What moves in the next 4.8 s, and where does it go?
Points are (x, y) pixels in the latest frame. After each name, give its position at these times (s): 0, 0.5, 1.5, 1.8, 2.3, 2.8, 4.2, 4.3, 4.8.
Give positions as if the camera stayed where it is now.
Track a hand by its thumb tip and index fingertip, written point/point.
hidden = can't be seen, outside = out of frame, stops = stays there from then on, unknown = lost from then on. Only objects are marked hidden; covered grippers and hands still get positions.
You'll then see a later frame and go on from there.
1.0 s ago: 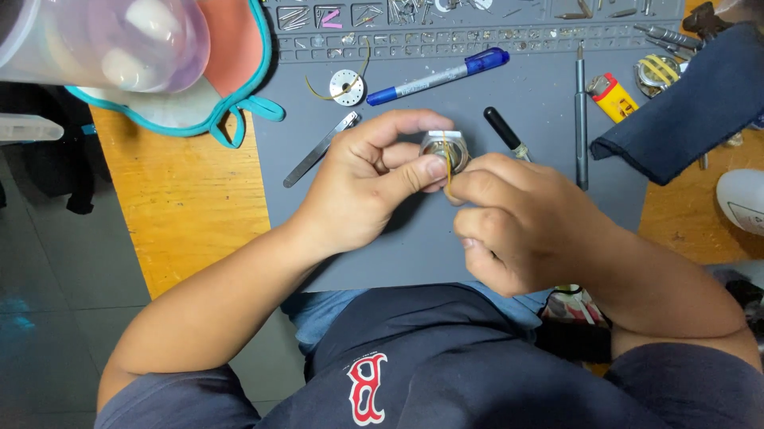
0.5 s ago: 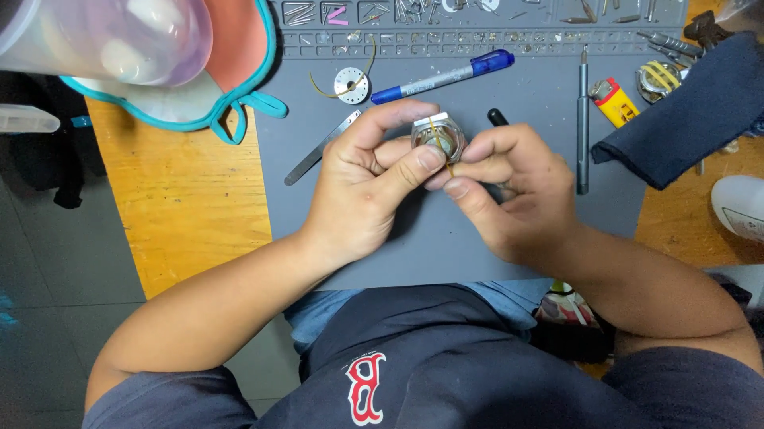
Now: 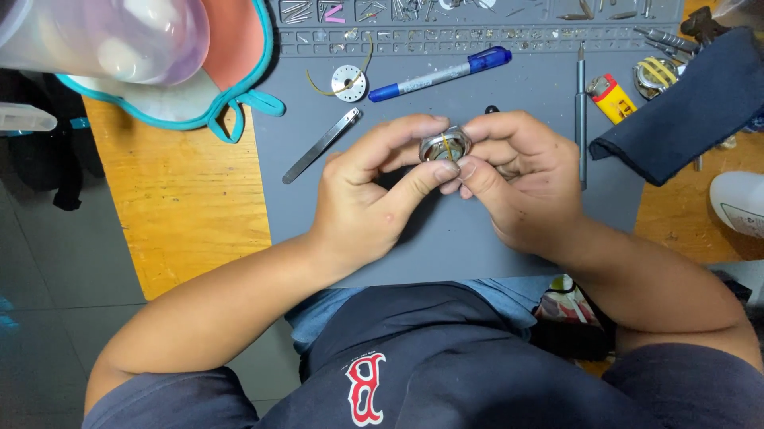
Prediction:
silver watch case with pale green dial: (445, 148) (453, 144) (449, 142) (455, 150) (443, 131) (463, 149) (454, 137) (452, 136) (452, 145)
yellow rubber band: (449, 148) (455, 146) (457, 140) (472, 140) (474, 105) (494, 104) (497, 118) (494, 119) (466, 113)
left hand: (448, 170)/(439, 122) (472, 194)/(448, 111) (451, 169)/(449, 115) (451, 173)/(461, 119) (439, 147)/(444, 106) (452, 167)/(460, 120) (450, 156)/(444, 115) (449, 158)/(442, 115) (454, 164)/(449, 122)
right hand: (461, 162)/(466, 139) (468, 156)/(470, 145) (471, 159)/(467, 144) (470, 168)/(468, 148) (473, 148)/(466, 110) (482, 162)/(483, 114) (476, 160)/(488, 123) (474, 158)/(485, 123) (440, 157)/(472, 110)

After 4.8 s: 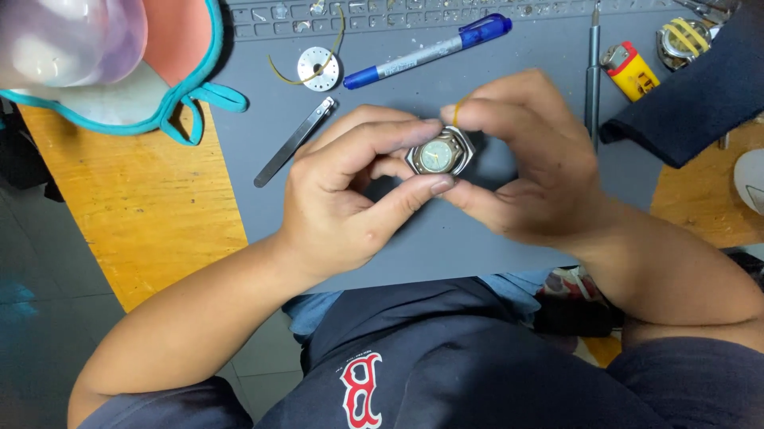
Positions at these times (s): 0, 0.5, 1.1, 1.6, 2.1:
yellow rubber band: (456, 113) (462, 120) (459, 120) (442, 129) (447, 132)
left hand: (442, 177)/(434, 130) (448, 186)/(451, 147) (442, 171)/(440, 133) (432, 172)/(428, 144) (437, 179)/(429, 112)
right hand: (427, 164)/(462, 111) (436, 166)/(462, 125) (436, 157)/(459, 122) (445, 148)/(452, 132) (439, 157)/(452, 138)

